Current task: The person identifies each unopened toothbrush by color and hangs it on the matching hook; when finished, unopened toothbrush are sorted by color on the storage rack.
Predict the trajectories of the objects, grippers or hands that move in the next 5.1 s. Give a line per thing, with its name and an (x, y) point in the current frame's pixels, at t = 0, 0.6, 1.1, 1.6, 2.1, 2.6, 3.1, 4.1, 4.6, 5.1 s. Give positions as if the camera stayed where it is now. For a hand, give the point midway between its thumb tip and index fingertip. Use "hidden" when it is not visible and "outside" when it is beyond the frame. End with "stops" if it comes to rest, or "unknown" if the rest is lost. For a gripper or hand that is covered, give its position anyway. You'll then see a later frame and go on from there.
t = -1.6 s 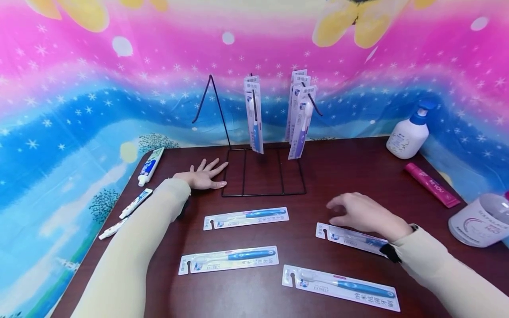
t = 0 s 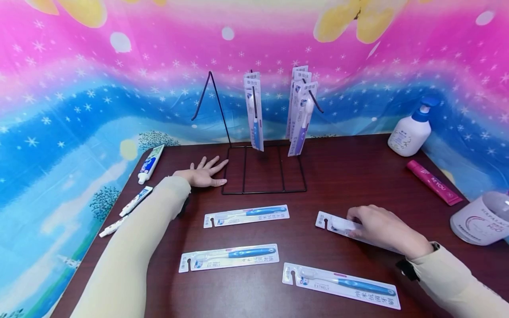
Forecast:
packaged blue toothbrush: (358, 232) (308, 172) (267, 152) (263, 147) (258, 131) (257, 124) stops
right hand: (343, 230) (298, 168) (257, 148) (254, 142) (249, 125) (247, 118) (247, 119) (254, 120) (279, 185) (324, 268)

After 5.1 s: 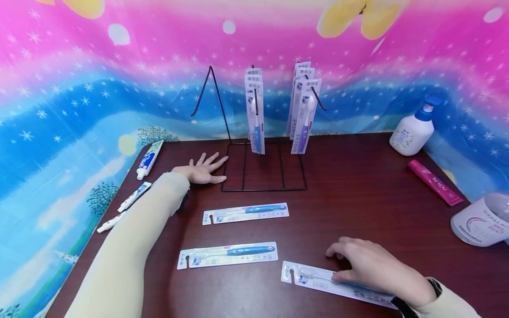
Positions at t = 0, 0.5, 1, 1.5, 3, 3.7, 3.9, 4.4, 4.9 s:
packaged blue toothbrush: (339, 284) (339, 284) (338, 274) (332, 222) (261, 138) (257, 129) stops
right hand: (324, 268) (320, 275) (324, 272) (321, 224) (251, 134) (248, 129) (248, 130) (256, 128) (267, 153)

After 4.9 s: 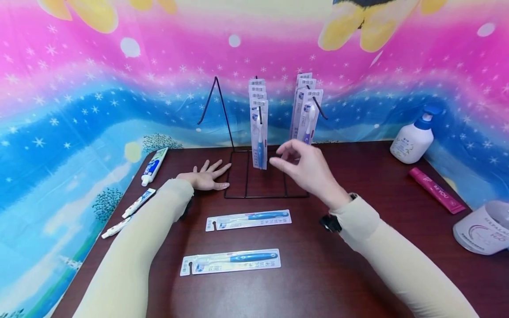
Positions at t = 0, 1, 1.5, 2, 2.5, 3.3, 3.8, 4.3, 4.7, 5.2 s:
packaged blue toothbrush: (248, 220) (248, 220) (253, 212) (263, 164) (270, 156) (265, 145) stops
right hand: (270, 159) (244, 221) (254, 213) (258, 175) (264, 163) (257, 151) (254, 155) (254, 159) (258, 159) (266, 178)

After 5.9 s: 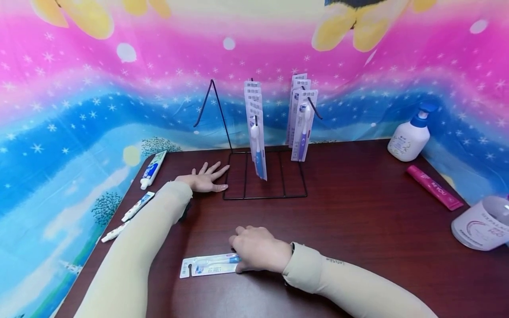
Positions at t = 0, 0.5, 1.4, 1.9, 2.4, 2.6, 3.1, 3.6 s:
packaged blue toothbrush: (230, 263) (233, 255) (268, 161) (268, 159) (262, 156) (259, 155) stops
right hand: (234, 261) (241, 253) (268, 177) (266, 172) (258, 171) (255, 172) (255, 176) (256, 176)

